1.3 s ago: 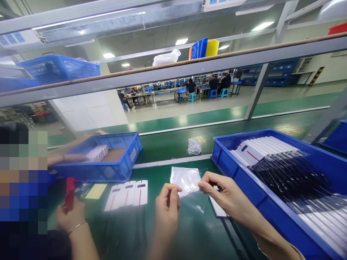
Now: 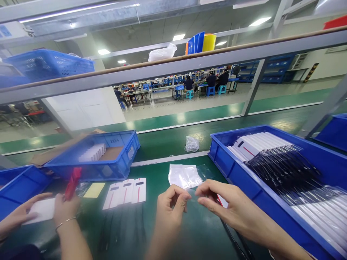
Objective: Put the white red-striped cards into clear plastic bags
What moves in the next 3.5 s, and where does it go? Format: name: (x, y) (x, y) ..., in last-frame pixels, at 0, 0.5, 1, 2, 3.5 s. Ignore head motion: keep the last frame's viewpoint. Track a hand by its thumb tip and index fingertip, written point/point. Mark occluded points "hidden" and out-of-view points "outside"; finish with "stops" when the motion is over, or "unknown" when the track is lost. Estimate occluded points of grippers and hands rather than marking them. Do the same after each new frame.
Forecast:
clear plastic bag: (195, 206) (196, 210) (199, 198) (199, 205) (195, 209)
left hand: (188, 192)/(190, 202) (196, 191)/(200, 199) (197, 193)/(202, 202) (196, 203)/(188, 211) (187, 195)/(187, 213)
right hand: (197, 201)/(200, 204) (195, 199)/(203, 206) (199, 194)/(198, 190) (199, 181)/(201, 184) (206, 213)/(209, 223)

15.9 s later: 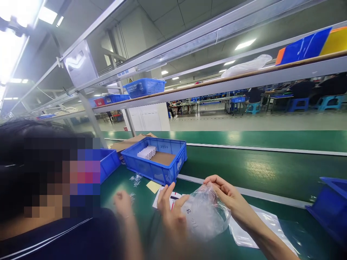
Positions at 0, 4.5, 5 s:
crumpled clear bag of small parts: (205, 214) (257, 181) (257, 181)
white red-striped card with black lanyard: (175, 200) outside hidden
left hand: (186, 210)/(186, 199) outside/(289, 256) (326, 251)/(302, 235)
right hand: (208, 181)/(204, 186) outside/(261, 254) unknown

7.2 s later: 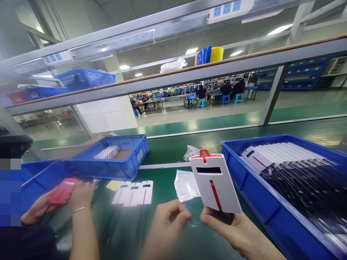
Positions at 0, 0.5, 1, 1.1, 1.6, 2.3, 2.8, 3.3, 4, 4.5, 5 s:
white red-striped card with black lanyard: hidden (212, 185) (210, 182) (209, 178) (206, 181) (200, 187) (199, 190) (195, 179) (188, 176) (195, 171) (194, 181)
clear plastic bag: (194, 225) (195, 222) (200, 221) (201, 221) (202, 224) (196, 227) (201, 225) (179, 209) (169, 203) (182, 213) (194, 230)
left hand: (190, 210)/(189, 224) (192, 208)/(190, 214) (201, 205)/(201, 217) (202, 207)/(201, 218) (205, 217)/(209, 222) (194, 207)/(193, 211) (198, 222)/(190, 229) (175, 207)/(175, 209) (165, 199)/(168, 209) (177, 212)/(175, 222) (182, 220)/(178, 224)

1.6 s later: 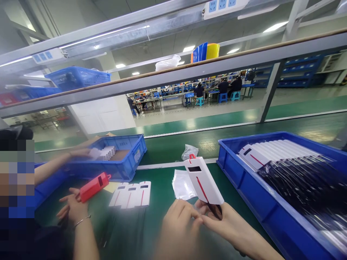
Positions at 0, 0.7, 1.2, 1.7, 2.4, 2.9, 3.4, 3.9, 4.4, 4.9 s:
white red-striped card with black lanyard: (203, 181) (197, 188) (196, 190) (192, 179) (185, 177) (192, 171) (191, 181) (190, 190) (199, 183) (197, 183)
clear plastic bag: (200, 225) (193, 229) (198, 227) (176, 210) (166, 204) (180, 215) (191, 232) (188, 218) (193, 227) (192, 218)
left hand: (202, 218)/(206, 224) (190, 209)/(191, 212) (195, 223)/(187, 231) (172, 209)/(172, 210) (161, 201)/(165, 210) (174, 214)/(172, 224) (179, 222)/(175, 226) (157, 192)/(164, 195) (188, 214)/(184, 222) (186, 213)/(178, 224)
right hand: (197, 214)/(196, 211) (195, 226)/(195, 222) (192, 210)/(200, 218) (179, 203)/(183, 208) (172, 199)/(179, 208) (185, 198)/(183, 199) (189, 218)/(192, 219) (191, 206)/(197, 213) (193, 216)/(193, 212) (191, 198)/(194, 202)

